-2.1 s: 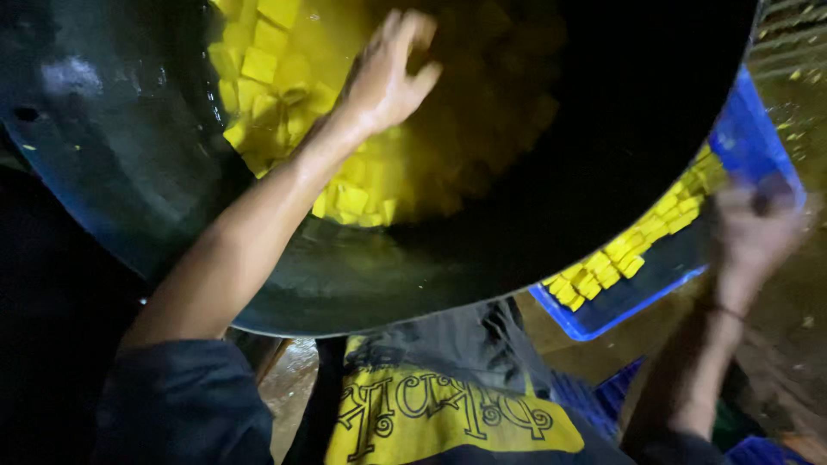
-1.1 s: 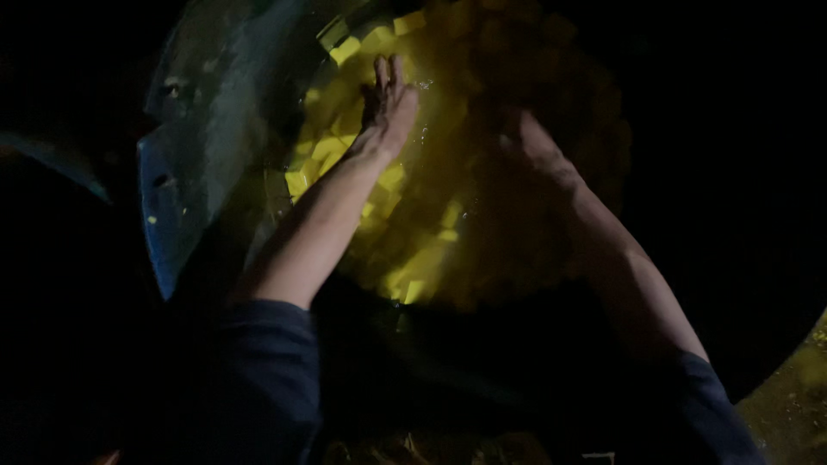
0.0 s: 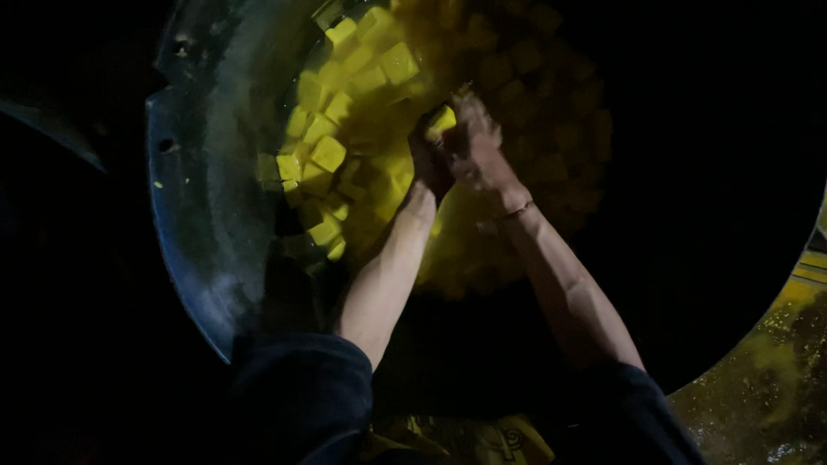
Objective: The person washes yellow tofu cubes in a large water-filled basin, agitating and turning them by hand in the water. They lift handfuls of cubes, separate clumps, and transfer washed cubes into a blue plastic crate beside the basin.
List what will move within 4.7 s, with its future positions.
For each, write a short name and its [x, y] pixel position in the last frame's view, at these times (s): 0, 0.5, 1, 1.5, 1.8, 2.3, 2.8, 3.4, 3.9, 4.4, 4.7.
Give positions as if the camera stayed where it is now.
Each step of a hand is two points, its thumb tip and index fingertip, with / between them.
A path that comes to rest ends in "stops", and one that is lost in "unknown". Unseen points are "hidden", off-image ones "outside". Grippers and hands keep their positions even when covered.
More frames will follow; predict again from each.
handful of yellow tofu cubes: [442, 124] [456, 188] [444, 166] [446, 104] [499, 101] outside hidden hidden hidden hidden hidden
handful of yellow tofu cubes: hidden hidden hidden hidden hidden hidden hidden hidden hidden [413, 153] [450, 137]
left hand: [441, 98]/[458, 95] [453, 150]/[468, 154] [431, 133]/[447, 133] [419, 79]/[443, 65] [480, 57]/[504, 37] [717, 425]/[778, 381] [667, 369]/[698, 309] [415, 236]/[415, 228] [427, 195]/[432, 164] [413, 168]/[425, 141] [442, 108]/[454, 94]
right hand: [443, 142]/[439, 111] [389, 110]/[375, 91] [384, 64]/[385, 43] [474, 112]/[468, 92] [489, 122]/[547, 41] outside/[735, 434] [535, 290]/[540, 292] [487, 264]/[498, 239] [459, 225]/[465, 212] [459, 106]/[472, 95] [487, 101]/[480, 101]

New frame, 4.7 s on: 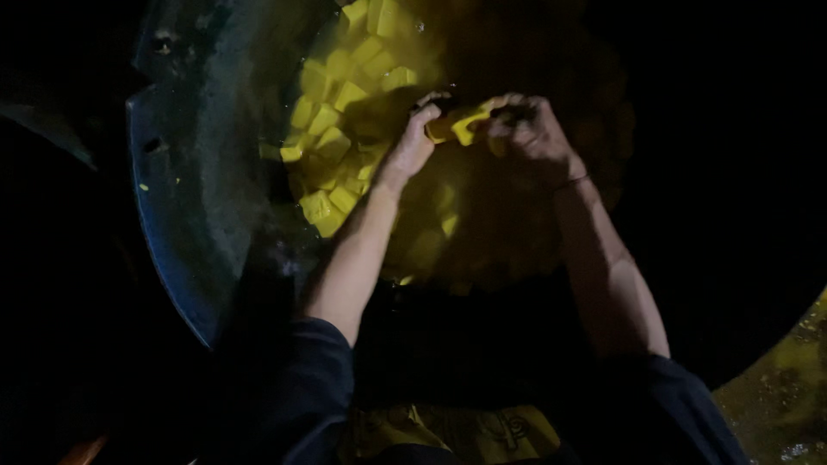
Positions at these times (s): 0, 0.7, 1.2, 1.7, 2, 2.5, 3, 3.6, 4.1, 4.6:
handful of yellow tofu cubes: [452, 127] [387, 66] [361, 52] [388, 61] [461, 86] [760, 358] [613, 350] hidden hidden hidden
left hand: [444, 96]/[457, 81] [341, 47]/[382, 25] [312, 29]/[349, 3] [357, 42]/[378, 29] [431, 47]/[457, 28] [732, 301]/[732, 224] [678, 382]/[718, 338] [468, 215]/[476, 193] [404, 211]/[408, 185] [406, 119]/[414, 108]
right hand: [489, 89]/[482, 88] [437, 194]/[436, 165] [369, 144]/[375, 116] [425, 109]/[423, 88] [475, 70]/[478, 61] [770, 430]/[811, 326] [604, 342]/[612, 337] [654, 368]/[696, 348] [454, 220]/[461, 200] [456, 97]/[470, 65]

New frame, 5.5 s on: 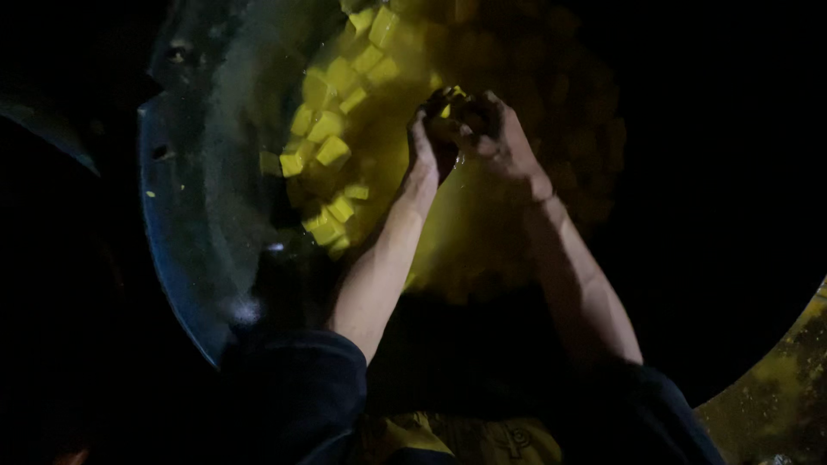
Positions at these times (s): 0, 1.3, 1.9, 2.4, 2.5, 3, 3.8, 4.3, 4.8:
handful of yellow tofu cubes: [448, 114] [372, 76] [458, 102] [614, 168] [701, 278] [604, 337] hidden hidden hidden
handful of yellow tofu cubes: hidden hidden hidden hidden hidden hidden hidden [441, 223] [445, 197]
left hand: [428, 88]/[450, 77] [336, 74]/[361, 44] [433, 73]/[456, 60] [607, 122]/[633, 113] [692, 229]/[696, 217] [682, 290]/[678, 272] [419, 258]/[433, 234] [437, 229]/[455, 204] [456, 141]/[469, 108]
right hand: [445, 111]/[449, 90] [388, 31]/[394, 10] [477, 117]/[476, 95] [585, 226]/[638, 146] [661, 318]/[707, 253] [588, 315]/[589, 314] [488, 280]/[499, 261] [463, 257]/[470, 241] [515, 107]/[530, 94]

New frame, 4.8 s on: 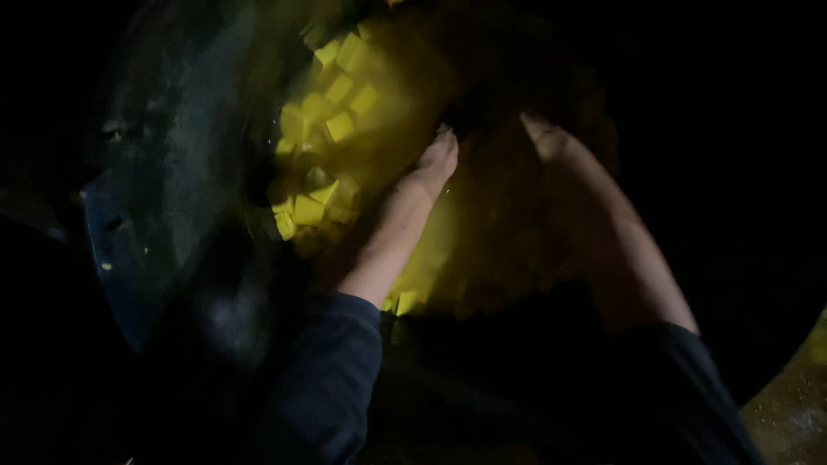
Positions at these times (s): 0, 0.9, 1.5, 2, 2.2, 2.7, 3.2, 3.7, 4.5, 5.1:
handful of yellow tofu cubes: [442, 214] [438, 152] [408, 144] [379, 138] [375, 139] [380, 132] [458, 126] outside hidden hidden
left hand: [447, 155]/[456, 119] [409, 113]/[437, 104] [374, 117]/[403, 100] [355, 112]/[365, 101] [350, 120]/[365, 100] [359, 108]/[373, 89] [422, 84]/[444, 68] [757, 422]/[792, 352] [678, 383]/[714, 342] [437, 294]/[438, 278]
right hand: [504, 111]/[518, 95] [426, 141]/[431, 123] [476, 141]/[488, 120] [396, 102]/[408, 70] [394, 116]/[407, 81] [412, 119]/[422, 93] [444, 156]/[464, 91] outside/[818, 379] [564, 302]/[587, 288] [484, 313]/[471, 280]

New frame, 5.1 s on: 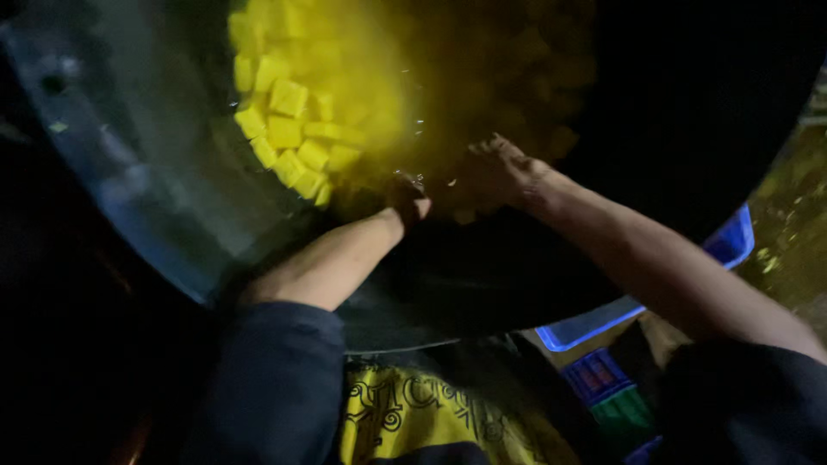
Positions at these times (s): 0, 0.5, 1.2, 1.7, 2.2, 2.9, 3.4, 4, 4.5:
handful of yellow tofu cubes: hidden hidden [356, 47] [395, 16] [420, 74] [407, 65] outside outside [642, 229]
left hand: [428, 208]/[425, 192] [416, 129]/[415, 103] [367, 42]/[371, 28] outside [418, 44]/[427, 40] [375, 51]/[389, 43] outside [769, 168]/[793, 76] [692, 215]/[751, 160]
right hand: [465, 187]/[447, 161] [462, 180]/[450, 164] outside [386, 14]/outside outside outside outside [815, 247]/outside [618, 216]/[637, 225]

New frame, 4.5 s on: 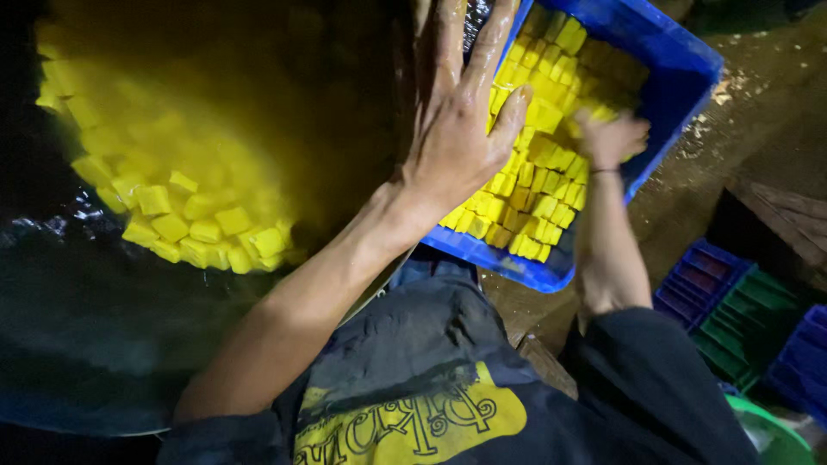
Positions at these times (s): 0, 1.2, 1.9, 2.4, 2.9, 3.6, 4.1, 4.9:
handful of yellow tofu cubes: hidden hidden hidden [190, 96] [193, 81] [135, 99] [156, 108] outside
left hand: [528, 91]/outside [352, 183]/[358, 168] [266, 161]/[272, 151] [180, 83]/[191, 59] [164, 87]/[176, 48] [95, 115]/[103, 94] [121, 113]/[128, 89] outside
right hand: [566, 109]/[603, 103] [380, 159]/[387, 122] [175, 125]/[163, 88] [136, 69]/[117, 52] [158, 62]/[158, 39] [191, 157]/[199, 132] [114, 134]/[117, 120] [254, 23]/outside

